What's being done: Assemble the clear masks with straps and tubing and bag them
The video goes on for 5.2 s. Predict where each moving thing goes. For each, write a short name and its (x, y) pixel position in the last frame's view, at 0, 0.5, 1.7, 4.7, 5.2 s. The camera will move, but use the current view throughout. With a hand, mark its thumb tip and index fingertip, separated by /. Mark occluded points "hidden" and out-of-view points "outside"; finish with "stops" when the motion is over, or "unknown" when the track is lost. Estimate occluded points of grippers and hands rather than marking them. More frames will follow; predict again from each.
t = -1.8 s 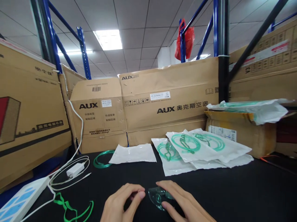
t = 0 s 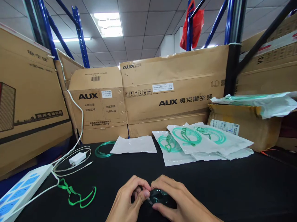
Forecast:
left hand: (150, 186)/(150, 193) (152, 192)/(153, 195) (150, 196)/(156, 189) (149, 191)/(149, 200) (149, 193)/(150, 200)
right hand: (157, 209)/(149, 196) (157, 202)/(152, 196) (157, 205)/(152, 191) unknown

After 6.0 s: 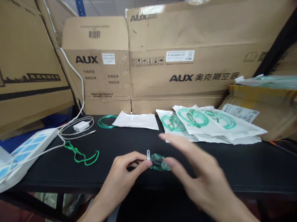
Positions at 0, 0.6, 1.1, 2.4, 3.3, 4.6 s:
clear green oxygen mask: (158, 163) (163, 170) (163, 170) (159, 164) (159, 163) (155, 163)
silver metal nose clip: (148, 155) (153, 164) (152, 160) (156, 166) (156, 169) (156, 169)
left hand: (150, 160)/(150, 166) (152, 164)/(153, 172) (153, 165)/(155, 173) (152, 168)/(157, 166) (153, 170)/(155, 170) (152, 170)/(155, 170)

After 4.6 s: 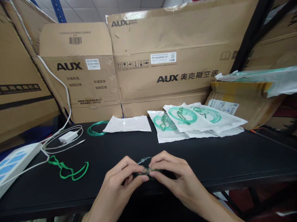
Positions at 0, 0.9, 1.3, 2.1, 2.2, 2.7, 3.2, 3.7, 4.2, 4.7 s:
clear green oxygen mask: (146, 166) (146, 167) (146, 167) (154, 173) (154, 173) (152, 179) (151, 177) (150, 178) (149, 179) (148, 175)
silver metal nose clip: (148, 173) (149, 174) (150, 175) (152, 183) (152, 185) (153, 189) (153, 192) (153, 191) (151, 191) (149, 183)
left hand: (145, 174)/(147, 174) (145, 175)/(146, 176) (145, 176)/(147, 177) (146, 179)/(149, 182) (148, 181)/(150, 183) (150, 184)/(149, 190) (150, 184)/(150, 194) (145, 180)/(148, 190) (143, 177)/(148, 189) (146, 178)/(147, 170)
right hand: (150, 172)/(147, 175) (150, 174)/(148, 178) (150, 174)/(149, 180) (149, 189)/(153, 186) (150, 190)/(154, 189) (152, 188)/(156, 193) (153, 182)/(156, 200) (154, 182)/(157, 200) (152, 182)/(154, 197) (150, 178)/(149, 173)

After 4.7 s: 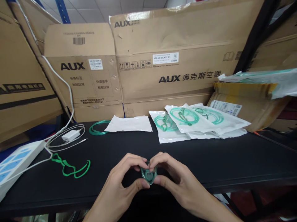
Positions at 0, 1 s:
clear green oxygen mask: (149, 175) (156, 177)
silver metal nose clip: (150, 183) (153, 166)
left hand: (147, 177)/(148, 170) (144, 177)/(153, 178)
right hand: (151, 178)/(150, 173) (156, 187)/(156, 176)

